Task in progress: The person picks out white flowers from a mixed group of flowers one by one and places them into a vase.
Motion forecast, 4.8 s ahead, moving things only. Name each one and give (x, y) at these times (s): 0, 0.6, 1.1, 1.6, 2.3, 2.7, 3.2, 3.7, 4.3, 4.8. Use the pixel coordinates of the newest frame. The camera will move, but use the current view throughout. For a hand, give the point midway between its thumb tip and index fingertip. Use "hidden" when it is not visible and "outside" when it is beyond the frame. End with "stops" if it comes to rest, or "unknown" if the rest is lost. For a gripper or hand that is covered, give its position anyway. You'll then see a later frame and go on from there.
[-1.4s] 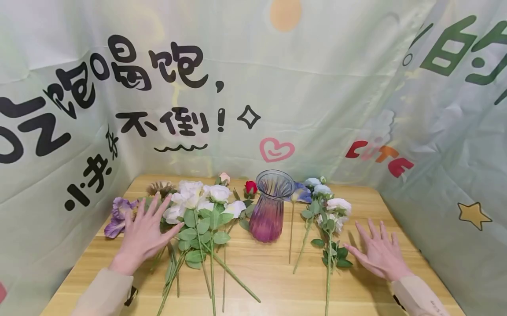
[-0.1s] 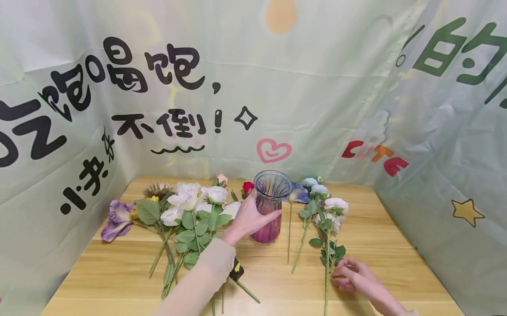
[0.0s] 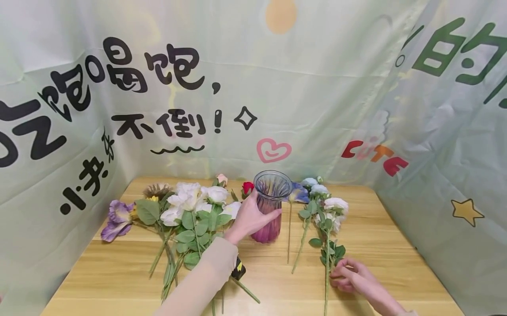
purple and blue glass vase: (269, 208) (257, 207) (257, 208) (262, 207) stops
white peony spray with bud: (330, 230) (329, 229) (328, 227) (329, 223) (330, 223) (329, 218) (332, 196) (334, 152) (356, 88) (309, 116)
left hand: (277, 198) (265, 201) (264, 202) (268, 196) (271, 196) stops
right hand: (340, 272) (335, 271) (328, 268) (335, 255) (326, 250) (326, 246) (324, 228) (319, 194) (316, 142) (290, 161)

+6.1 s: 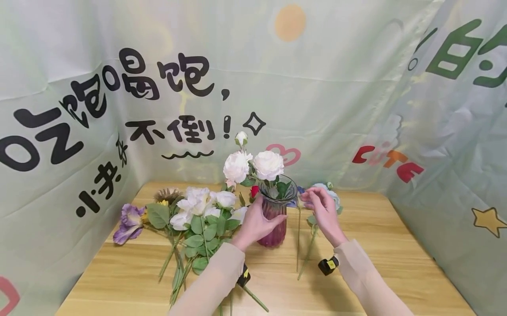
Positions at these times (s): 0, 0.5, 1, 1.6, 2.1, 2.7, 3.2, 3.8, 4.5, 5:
purple and blue glass vase: (274, 213) (274, 211) (274, 210) (290, 216) stops
white peony spray with bud: (261, 176) (264, 172) (266, 170) (288, 173) (289, 173) (289, 173) (290, 173) (296, 174) stops
white iris on thin stem: (198, 208) (198, 208) (198, 208) (198, 208) (198, 208) (198, 208) (198, 208) (198, 208) (195, 201) (192, 189)
left hand: (282, 205) (282, 201) (284, 204) (298, 212) (252, 212) (208, 236) (208, 241) (212, 244) (210, 233) (206, 218)
right hand: (313, 192) (324, 208) (327, 211) (328, 211) (300, 202) (287, 205) stops

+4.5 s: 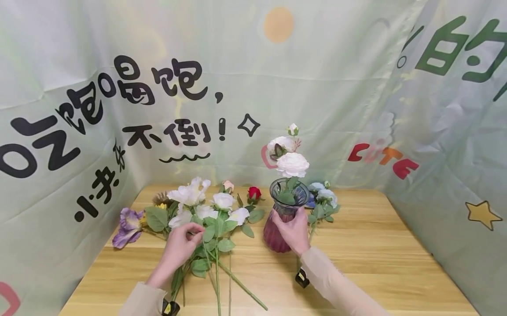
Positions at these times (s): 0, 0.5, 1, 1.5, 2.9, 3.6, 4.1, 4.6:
white iris on thin stem: (192, 203) (188, 191) (188, 179) (197, 158) (245, 115) (261, 133) (269, 151) (273, 165)
left hand: (207, 234) (203, 219) (203, 205) (215, 185) (261, 137) (273, 154) (279, 167) (263, 189)

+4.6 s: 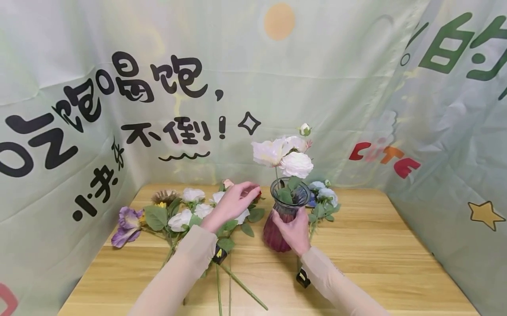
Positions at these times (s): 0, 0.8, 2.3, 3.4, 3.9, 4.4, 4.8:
left hand: (264, 188) (227, 200) (224, 255) (229, 263) (216, 248) (219, 250) (220, 249)

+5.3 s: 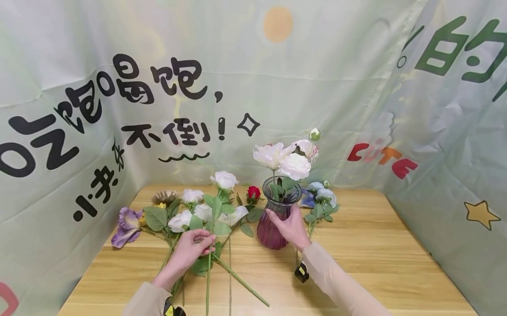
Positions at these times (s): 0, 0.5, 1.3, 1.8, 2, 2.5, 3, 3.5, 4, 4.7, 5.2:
white rose with leafy stem: (215, 219) (210, 202) (218, 180) (230, 154) (239, 146) (243, 116) (253, 128) (259, 142) (265, 141) (268, 155) (272, 166)
left hand: (217, 239) (215, 224) (220, 196) (235, 174) (243, 166) (249, 137) (259, 145) (264, 151) (269, 149) (273, 163) (273, 174)

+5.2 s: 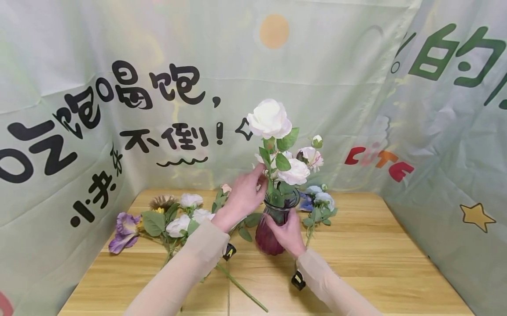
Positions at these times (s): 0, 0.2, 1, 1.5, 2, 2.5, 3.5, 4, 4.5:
white peony spray with bud: (297, 176) (297, 176) (297, 176) (297, 176) (297, 176) (297, 176) (297, 176) (306, 180) (307, 181)
white rose with leafy stem: (270, 169) (272, 172) (265, 155) (270, 169) (268, 181) (260, 184) (272, 188) (273, 185) (273, 180)
left hand: (271, 178) (272, 181) (267, 158) (273, 176) (270, 188) (266, 180) (264, 185) (236, 200) (209, 221)
right hand: (275, 211) (275, 211) (275, 210) (276, 210) (275, 209) (275, 209) (276, 207) (278, 203) (283, 201)

